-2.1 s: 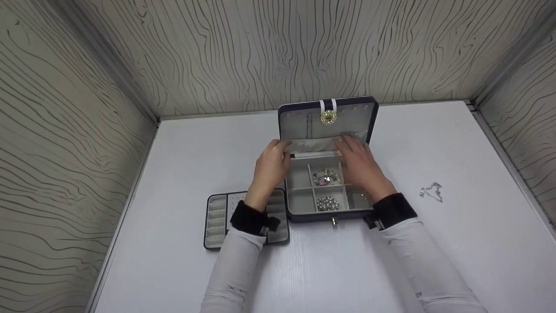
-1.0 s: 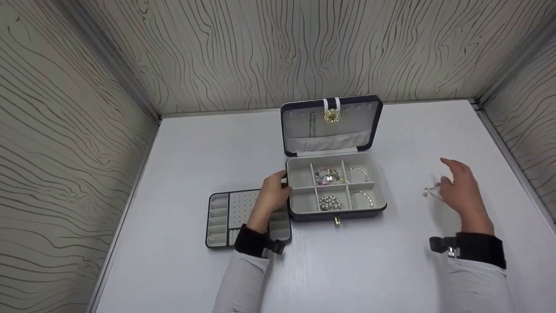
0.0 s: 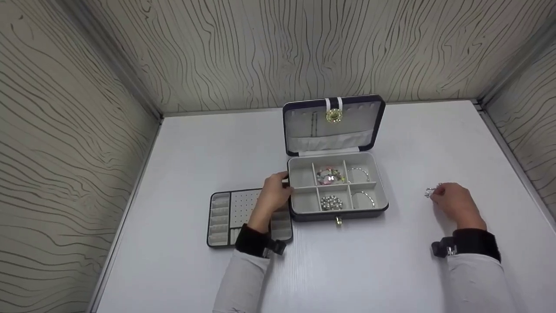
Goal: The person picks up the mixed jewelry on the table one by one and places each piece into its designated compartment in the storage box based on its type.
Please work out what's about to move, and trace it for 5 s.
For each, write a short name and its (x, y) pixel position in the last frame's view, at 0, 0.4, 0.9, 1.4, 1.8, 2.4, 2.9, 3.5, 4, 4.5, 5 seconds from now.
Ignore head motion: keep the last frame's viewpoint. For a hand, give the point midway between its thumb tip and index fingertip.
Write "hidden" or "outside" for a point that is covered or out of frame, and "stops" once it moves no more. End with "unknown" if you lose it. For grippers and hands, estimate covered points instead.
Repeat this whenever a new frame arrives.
thin silver chain: (432, 191) (433, 190) (433, 189) (439, 195) (451, 188) (437, 188) (425, 175) (408, 162) (388, 156) (375, 152) (366, 142)
left hand: (298, 188) (299, 188) (298, 188) (299, 188) (299, 188) (298, 189) (307, 169) (332, 157) (333, 155) (334, 156) (335, 162)
right hand: (440, 205) (441, 205) (445, 201) (451, 189) (461, 182) (446, 183) (437, 170) (419, 153) (397, 149) (382, 145) (375, 133)

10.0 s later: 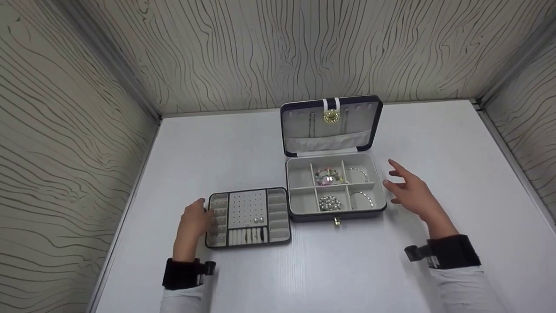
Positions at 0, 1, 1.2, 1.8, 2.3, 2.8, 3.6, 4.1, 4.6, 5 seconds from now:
gray jewelry insert tray: (248, 217) (249, 217) (249, 217) (240, 216) (228, 208) (249, 197) (316, 188) (333, 189) (337, 188) (337, 185)
left hand: (215, 212) (219, 227) (218, 227) (208, 222) (194, 221) (213, 208) (276, 194) (293, 195) (299, 195) (299, 191)
right hand: (392, 178) (387, 193) (386, 193) (386, 193) (386, 194) (387, 193) (387, 187) (388, 182) (384, 183) (382, 182)

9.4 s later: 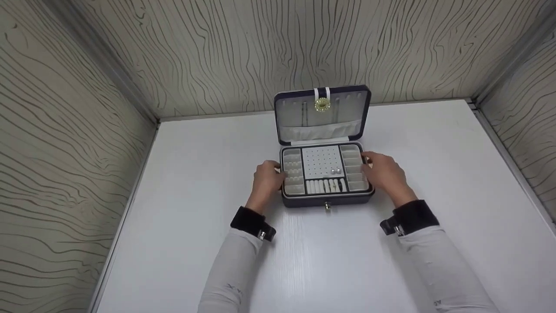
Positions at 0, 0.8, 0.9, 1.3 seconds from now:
right hand: (370, 164) (367, 112) stops

